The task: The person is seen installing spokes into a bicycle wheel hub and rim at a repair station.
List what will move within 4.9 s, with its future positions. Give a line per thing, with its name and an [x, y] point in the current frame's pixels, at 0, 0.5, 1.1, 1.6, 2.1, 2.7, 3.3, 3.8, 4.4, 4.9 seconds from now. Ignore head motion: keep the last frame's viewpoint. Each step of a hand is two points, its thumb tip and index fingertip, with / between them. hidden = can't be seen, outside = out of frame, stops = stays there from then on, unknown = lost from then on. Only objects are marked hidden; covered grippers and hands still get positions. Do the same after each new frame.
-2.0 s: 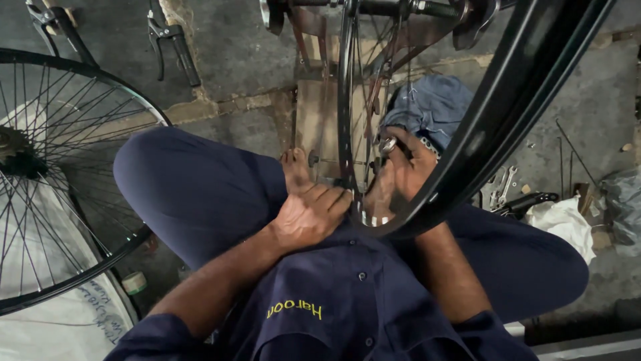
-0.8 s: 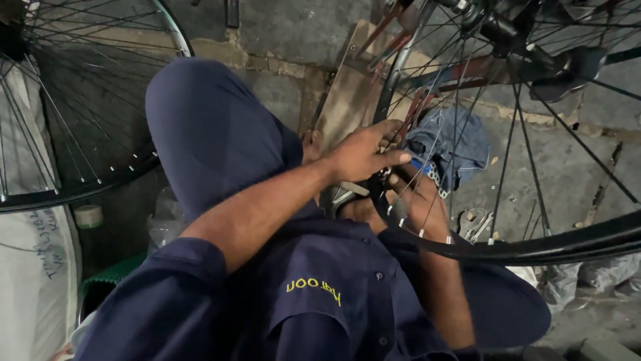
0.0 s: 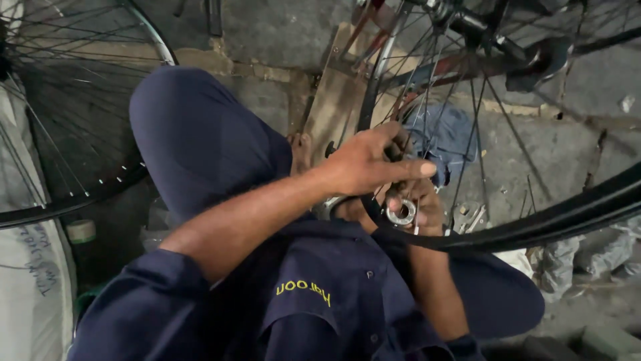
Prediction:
small round silver spoke wrench: [402, 212] hidden hidden [387, 197] [379, 169] [380, 178] [381, 189] [375, 173] [380, 172] [381, 169]
left hand: [423, 173]/[404, 151] [396, 166]/[386, 132] [394, 161]/[389, 121] [386, 139]/[384, 117] [387, 148]/[387, 139] [384, 173]/[373, 152] [382, 193]/[368, 176] [382, 178]/[379, 158] [399, 153]/[398, 125] [375, 169]/[378, 149]
right hand: [408, 214]/[392, 195] [374, 177]/[381, 162] [369, 183]/[376, 176] [395, 200]/[398, 184] [380, 170]/[383, 161] [370, 205]/[377, 195] [377, 222]/[386, 215] [378, 183]/[380, 159] [379, 178]/[384, 158] [385, 184]/[389, 161]

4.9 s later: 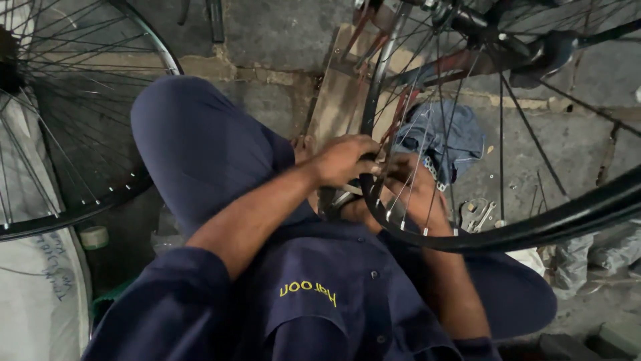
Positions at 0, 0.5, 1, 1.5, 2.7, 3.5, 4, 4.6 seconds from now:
black spoked bicycle wheel without sprockets: [493, 102] [480, 110] [496, 113] [477, 115] [484, 106] [479, 98] stops
small round silver spoke wrench: [384, 168] [383, 159] [402, 134] [399, 142] [383, 157] [379, 173] [375, 169] [379, 162]
left hand: [378, 169]/[380, 149] [375, 169]/[372, 146] [397, 238]/[395, 219] [355, 213]/[366, 191] [359, 216]/[370, 196] [357, 204]/[366, 192] [356, 204]/[365, 191] [376, 228]/[375, 210]
right hand: [389, 183]/[392, 161] [378, 172]/[379, 150] [406, 140]/[411, 135] [401, 147]/[408, 138] [388, 163]/[392, 148] [383, 177]/[384, 162] [365, 172]/[373, 166] [382, 163]/[381, 152]

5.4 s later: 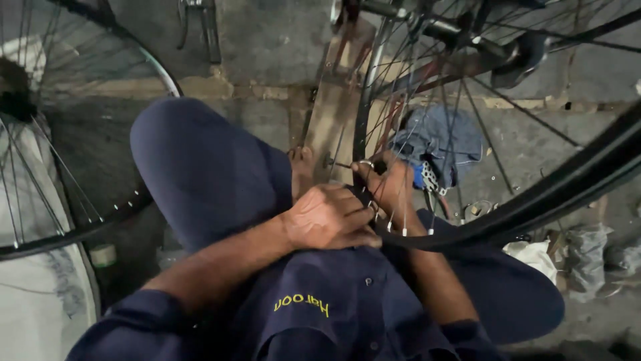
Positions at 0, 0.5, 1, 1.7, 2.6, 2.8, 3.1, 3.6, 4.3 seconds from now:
black spoked bicycle wheel without sprockets: [476, 105] [498, 111] [461, 113] [457, 116] [454, 112] [452, 112] [469, 117] [451, 114] [452, 116]
small round silver spoke wrench: [367, 165] [383, 158] [401, 150] [399, 153] [406, 151] [420, 151] hidden hidden hidden
left hand: [371, 241]/[367, 217] [464, 215]/[498, 140] [338, 151]/[332, 141] [328, 139]/[323, 135] [328, 139]/[320, 128] [326, 97]/[317, 81] outside [322, 134]/[314, 130] [339, 171]/[335, 163]
right hand: [359, 164]/[373, 164] [392, 161]/[394, 147] [403, 155]/[407, 142] [400, 158]/[402, 144] [407, 154]/[405, 140] [431, 151]/[423, 139] [469, 118]/[463, 113] [438, 137]/[439, 139] [363, 179]/[379, 156]

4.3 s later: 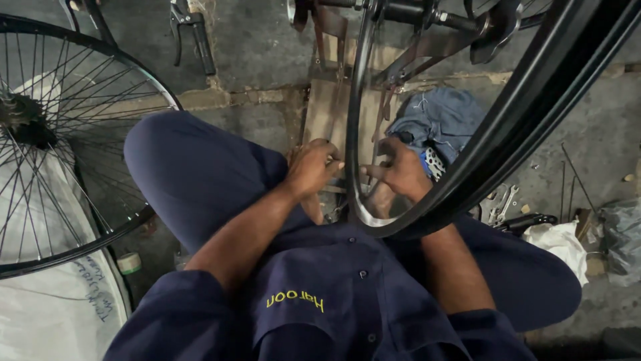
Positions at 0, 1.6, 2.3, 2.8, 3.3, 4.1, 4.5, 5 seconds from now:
black spoked bicycle wheel without sprockets: [451, 95] [450, 86] [447, 88] [441, 86] [452, 88] [455, 88] [452, 89] [450, 86]
left hand: [341, 166]/[336, 158] outside outside unknown
right hand: [366, 171]/[381, 146] [504, 31]/[494, 11] [445, 108]/[441, 93] [411, 126]/[408, 110] [390, 155]/[389, 151] [395, 154]/[386, 153] [389, 164]/[383, 153] [396, 152]/[385, 159]

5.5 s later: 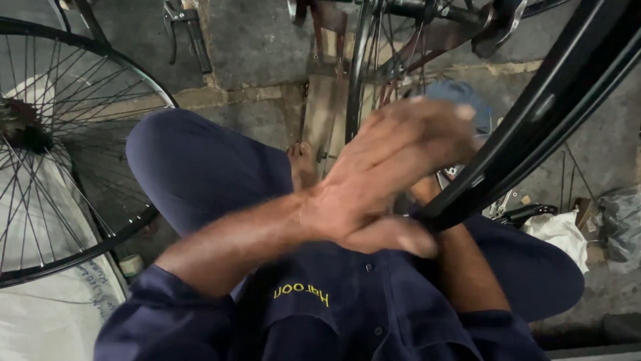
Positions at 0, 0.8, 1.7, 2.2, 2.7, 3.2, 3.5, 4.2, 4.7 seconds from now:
black spoked bicycle wheel without sprockets: [451, 90] [446, 91] [449, 91] [448, 91] [448, 92] [458, 88] [453, 70] [462, 69] [465, 65]
small round silver spoke wrench: hidden hidden hidden hidden hidden [409, 150] [381, 156] [372, 161] hidden
left hand: [420, 260]/[449, 155] [344, 216]/[355, 195] [339, 205]/[348, 186] [349, 217]/[353, 195] [349, 212]/[350, 193] [352, 217]/[360, 200] [363, 135]/[358, 119] [370, 156]/[372, 141] [377, 173]/[366, 152]
right hand: [394, 149]/[388, 149] [393, 154]/[394, 150] [394, 152]/[391, 150] [394, 147]/[392, 149] [394, 147]/[393, 152] [412, 147]/[410, 143] [386, 154]/[384, 144] [371, 167]/[373, 153] [369, 203]/[370, 191]

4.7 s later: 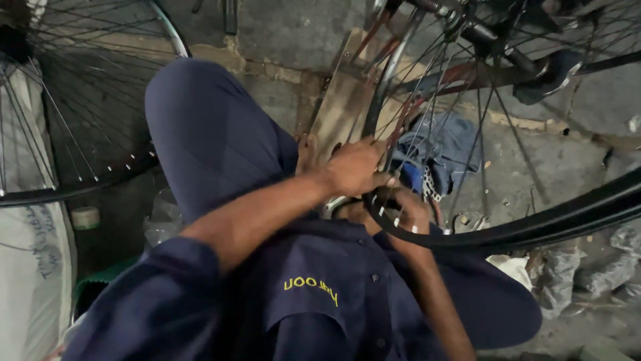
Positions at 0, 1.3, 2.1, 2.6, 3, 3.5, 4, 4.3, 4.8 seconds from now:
black spoked bicycle wheel without sprockets: [499, 105] [505, 125] [486, 129] [484, 128] [488, 122] [489, 111] [487, 110] [488, 112] [494, 118]
small round silver spoke wrench: hidden [415, 154] [414, 156] [418, 153] [394, 162] [378, 166] [378, 163] [377, 165] [370, 160]
left hand: [388, 181]/[380, 159] [400, 174]/[404, 176] [358, 223]/[370, 203] [357, 219]/[370, 203] [358, 220]/[371, 206] [369, 230]/[371, 213] [368, 233]/[367, 215] [369, 234]/[367, 215] [363, 226]/[371, 211]
right hand: [375, 208]/[379, 197] [416, 158]/[421, 151] [414, 160]/[416, 146] [419, 160]/[418, 146] [392, 170]/[395, 153] [382, 174]/[381, 157] [383, 168]/[385, 152] [380, 170]/[382, 153] [363, 161]/[375, 159]

